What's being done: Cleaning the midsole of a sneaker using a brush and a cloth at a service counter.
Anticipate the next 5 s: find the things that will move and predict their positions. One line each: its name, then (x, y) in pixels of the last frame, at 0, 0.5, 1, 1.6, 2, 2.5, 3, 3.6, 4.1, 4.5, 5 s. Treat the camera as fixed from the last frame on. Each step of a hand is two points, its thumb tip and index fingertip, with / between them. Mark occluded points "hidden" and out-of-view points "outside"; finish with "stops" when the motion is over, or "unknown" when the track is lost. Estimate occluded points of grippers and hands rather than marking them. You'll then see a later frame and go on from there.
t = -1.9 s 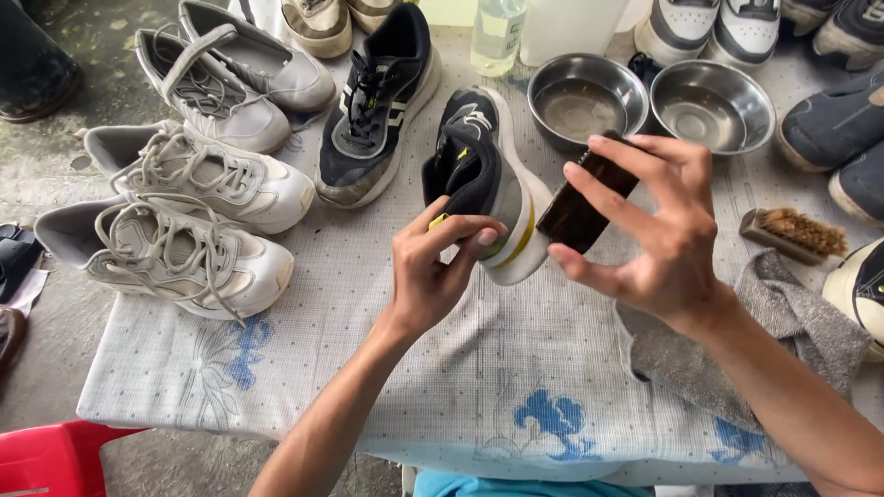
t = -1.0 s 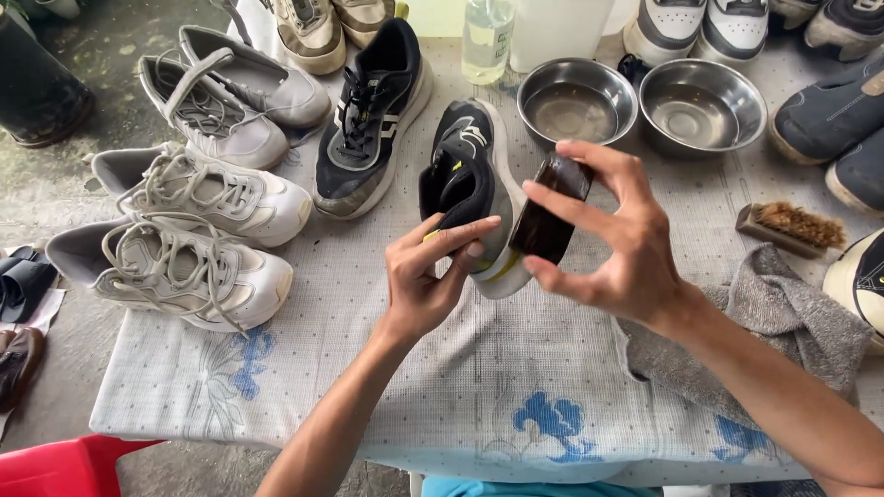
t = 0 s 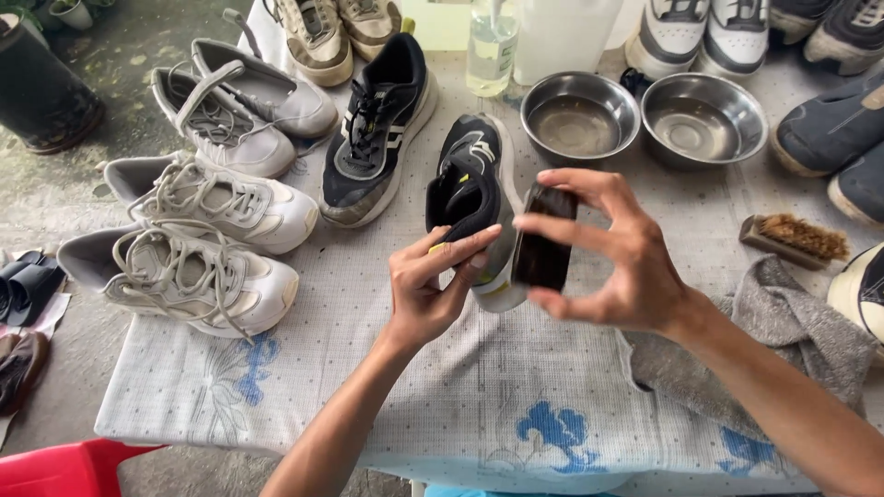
black and grey sneaker without laces: (475, 204) (481, 204) (482, 204) (480, 204) (480, 215) (462, 219) (468, 210) (469, 210) (471, 211) stops
dark wooden brush with white bristles: (544, 239) (567, 214) (564, 230) (561, 229) (554, 235) (531, 271) (534, 245) (540, 262) (533, 246) (532, 262) (526, 287)
left hand: (480, 251)/(491, 228) (480, 251)/(490, 229) (487, 252)/(498, 232) (482, 252)/(492, 229) (474, 262)/(488, 242) (464, 320)/(489, 288) (484, 294)/(471, 238) (484, 292)/(471, 233) (483, 293)/(470, 231) stops
right hand: (527, 292)/(522, 222) (530, 272)/(538, 201) (533, 283)/(541, 213) (529, 282)/(532, 213) (542, 282)/(528, 219) (533, 331)/(514, 260) (524, 307)/(514, 257) (519, 328)/(517, 275) (524, 306)/(515, 253) (535, 322)/(512, 266) (533, 330)/(509, 280)

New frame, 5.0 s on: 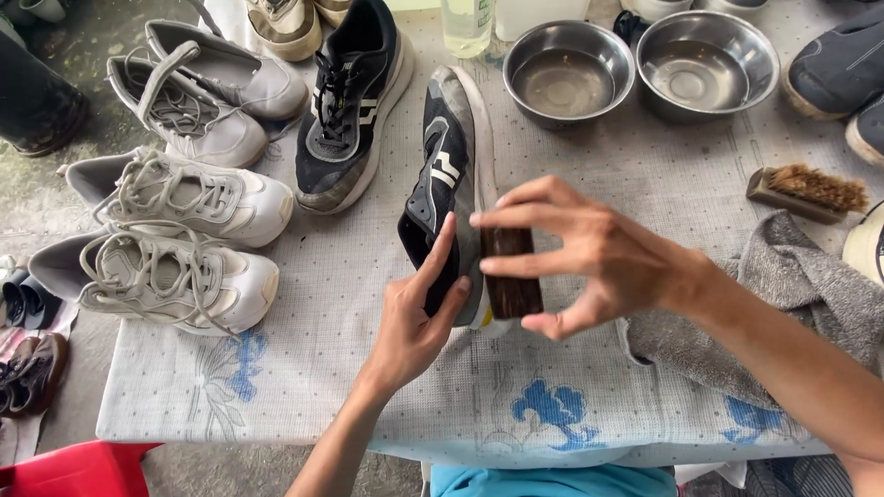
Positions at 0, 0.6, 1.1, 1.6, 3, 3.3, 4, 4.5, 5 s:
black and grey sneaker without laces: (450, 196) (450, 195) (449, 197) (451, 194) (464, 197) (471, 199) (480, 194) (478, 188) (487, 194)
dark wooden brush with white bristles: (510, 268) (513, 281) (517, 277) (525, 241) (562, 219) (559, 227) (562, 189) (557, 215) (569, 216)
left hand: (465, 283)/(447, 218) (460, 283)/(445, 217) (454, 283)/(440, 218) (452, 282)/(439, 217) (487, 223)/(469, 137) (493, 249)/(479, 148) (490, 231)/(466, 144) (493, 226)/(459, 139) (498, 229)/(453, 143)
right hand: (519, 314)/(490, 262) (517, 333)/(485, 274) (509, 337)/(494, 278) (510, 319)/(499, 255) (543, 293)/(540, 198) (545, 297)/(533, 204) (547, 276)/(544, 177) (542, 288)/(537, 184) (561, 281)/(539, 190)

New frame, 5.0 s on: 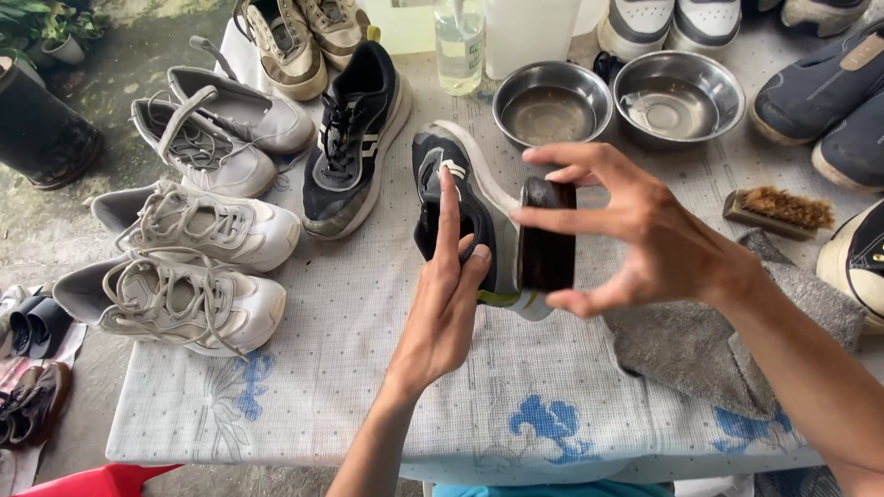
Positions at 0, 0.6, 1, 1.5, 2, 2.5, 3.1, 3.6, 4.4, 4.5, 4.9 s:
dark wooden brush with white bristles: (547, 235) (561, 229) (554, 268) (564, 217) (556, 214) (547, 242) (563, 226) (558, 226) (542, 273) (552, 221) (541, 253)
left hand: (482, 248)/(440, 173) (482, 246)/(449, 173) (488, 238)/(457, 164) (484, 235)/(453, 160) (477, 240)/(448, 168) (472, 241)/(443, 169) (475, 240)/(447, 170) (477, 240)/(452, 169) (474, 242)/(449, 174) stops
right hand: (543, 294)/(519, 212) (550, 300)/(527, 220) (552, 321)/(523, 245) (551, 295)/(530, 211) (541, 300)/(518, 213) (538, 315)/(519, 227) (534, 311)/(524, 220) (541, 300)/(525, 210) (537, 326)/(512, 248) (535, 299)/(517, 213) (547, 316)/(505, 239)

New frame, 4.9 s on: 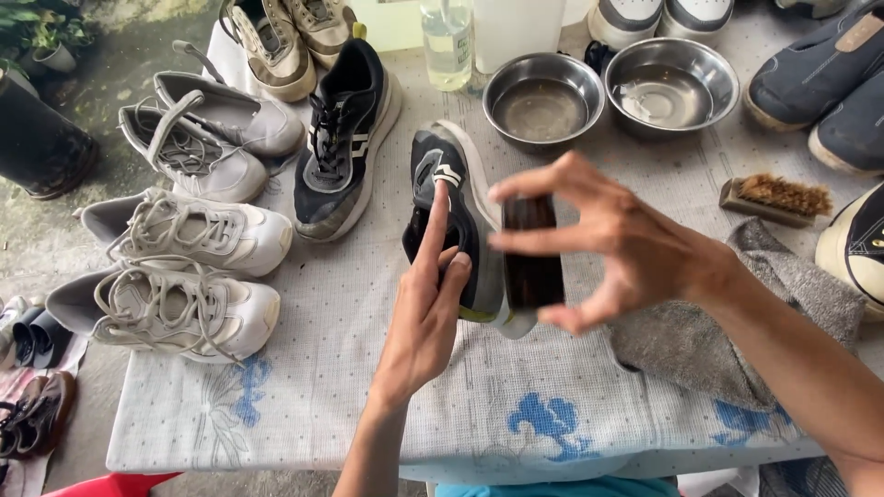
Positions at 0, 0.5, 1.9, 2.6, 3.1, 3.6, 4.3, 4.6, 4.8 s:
black and grey sneaker without laces: (456, 222) (459, 226) (442, 247) (449, 240) stops
dark wooden brush with white bristles: (532, 253) (547, 226) (502, 287) (517, 263) (518, 300) (511, 266) (510, 253) (509, 271) (512, 296)
left hand: (460, 252)/(434, 180) (459, 245)/(433, 173) (462, 322)/(424, 252) (472, 318)/(432, 254) (471, 318)/(433, 254) (468, 317)/(436, 251) stops
right hand: (540, 316)/(494, 240) (534, 307)/(507, 217) (513, 340)/(475, 281) (519, 334)/(490, 271) (527, 347)/(485, 294) (516, 330)/(485, 268) (510, 316)/(485, 256) (510, 327)/(483, 265) (516, 345)/(481, 287)

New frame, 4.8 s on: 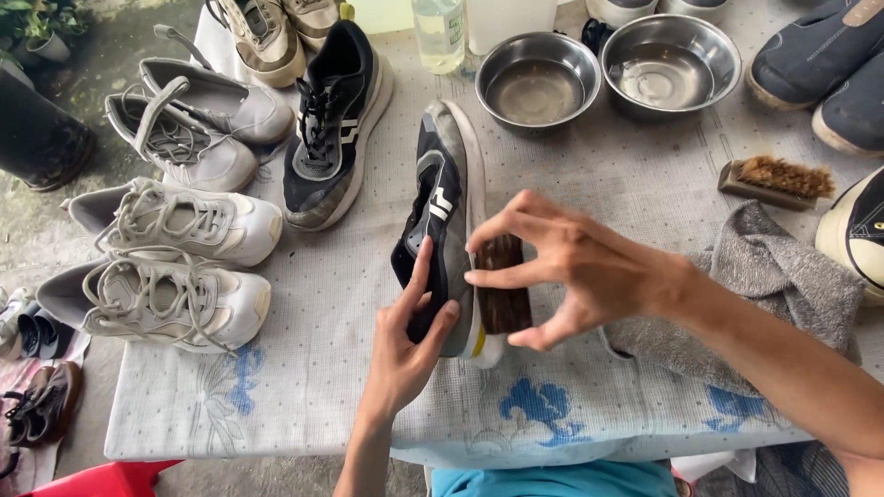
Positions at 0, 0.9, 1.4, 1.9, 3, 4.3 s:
dark wooden brush with white bristles: (501, 283) (505, 263) (504, 251) (506, 300) (521, 307) (517, 318)
right hand: (506, 333)/(470, 275) (506, 323)/(473, 266) (505, 318)/(473, 262) (510, 350)/(476, 292) (512, 362)/(506, 312) (508, 369)/(496, 313)

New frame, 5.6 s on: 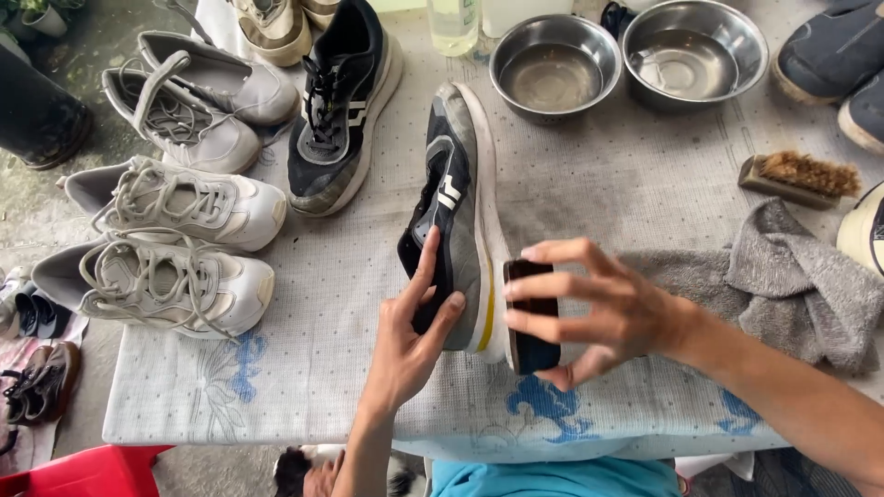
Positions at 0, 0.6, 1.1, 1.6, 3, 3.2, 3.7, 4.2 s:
dark wooden brush with white bristles: (532, 316) (528, 309) (531, 312) (532, 280) (501, 234) (500, 258) (527, 236) (515, 252)
right hand: (528, 364)/(513, 313) (520, 360)/(505, 304) (525, 369)/(514, 314) (521, 355)/(506, 290) (489, 310)/(489, 240) (495, 313)/(489, 244) (522, 307)/(509, 231) (517, 319)/(489, 247)

